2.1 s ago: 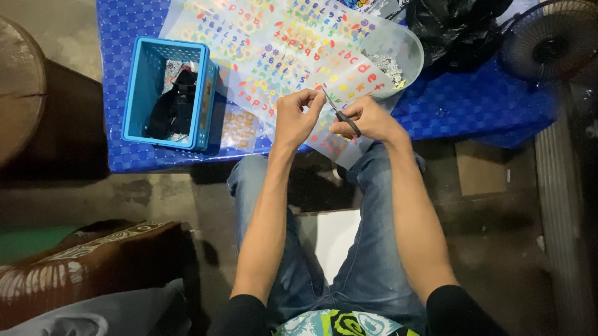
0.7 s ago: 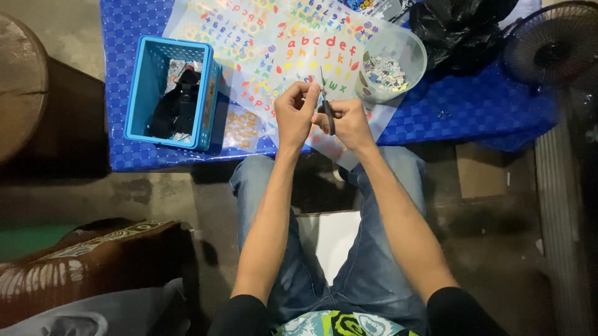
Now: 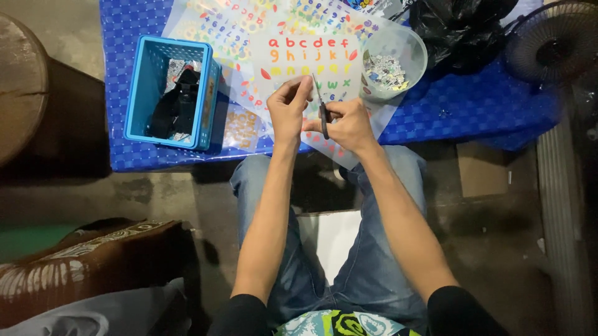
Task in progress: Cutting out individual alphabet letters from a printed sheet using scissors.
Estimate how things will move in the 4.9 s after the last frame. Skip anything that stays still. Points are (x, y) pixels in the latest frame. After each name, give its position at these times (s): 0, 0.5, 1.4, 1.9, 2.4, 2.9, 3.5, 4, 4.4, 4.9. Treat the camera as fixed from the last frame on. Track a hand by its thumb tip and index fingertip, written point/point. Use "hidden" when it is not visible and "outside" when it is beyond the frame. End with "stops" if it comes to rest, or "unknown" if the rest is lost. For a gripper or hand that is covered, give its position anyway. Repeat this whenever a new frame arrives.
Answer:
small translucent alphabet sheet: (308, 67) (304, 66) (306, 68) (308, 68) (306, 68) (289, 63) (295, 61) (295, 64) (291, 63) (299, 67)
left hand: (310, 78)/(310, 78) (310, 76)/(312, 78) (311, 78)/(314, 88) (313, 79)/(315, 88) (309, 79)/(312, 86) (292, 75)/(296, 79) (301, 79)/(302, 81) (302, 81)/(304, 78) (310, 79)/(309, 76) (306, 84)/(309, 87)
right hand: (307, 121)/(325, 124) (309, 118)/(324, 127) (304, 119)/(321, 121) (307, 116)/(323, 121) (306, 116)/(321, 125) (303, 129)/(318, 133) (305, 126)/(321, 134) (310, 131)/(326, 141) stops

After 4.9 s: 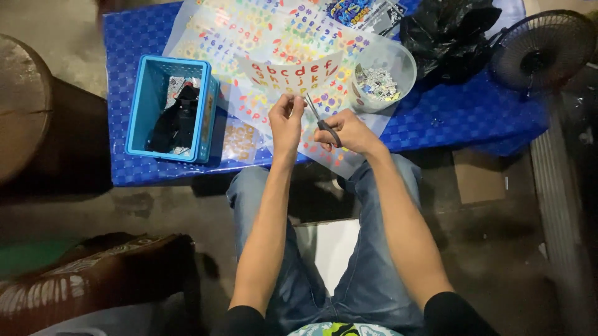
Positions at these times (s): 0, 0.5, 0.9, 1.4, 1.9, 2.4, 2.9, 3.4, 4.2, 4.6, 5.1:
black-handled scissors: (321, 123) (326, 117) (340, 125) (336, 118) (336, 116) (336, 120) (340, 124) (340, 125) (342, 117) (338, 122) (339, 122)
small translucent alphabet sheet: (293, 81) (331, 87) (337, 93) (334, 83) (335, 85) (334, 83) (337, 95) (340, 87) (338, 91) (335, 95) (340, 96)
left hand: (300, 97)/(304, 100) (314, 101)/(316, 109) (327, 112)/(322, 112) (318, 103)/(320, 93) (320, 102)/(321, 90) (318, 105)/(323, 89) (322, 109)/(309, 91) (322, 113)/(308, 92) (324, 102)/(322, 101) (321, 106)/(326, 107) (324, 107)/(328, 111)
right hand: (306, 137)/(324, 148) (311, 132)/(325, 140) (331, 141)/(349, 144) (322, 134)/(334, 137) (319, 131)/(334, 140) (321, 136)/(338, 144) (326, 142)/(346, 146) (329, 143)/(344, 145) (327, 132)/(343, 137) (325, 139)/(340, 142) (326, 140)/(342, 143)

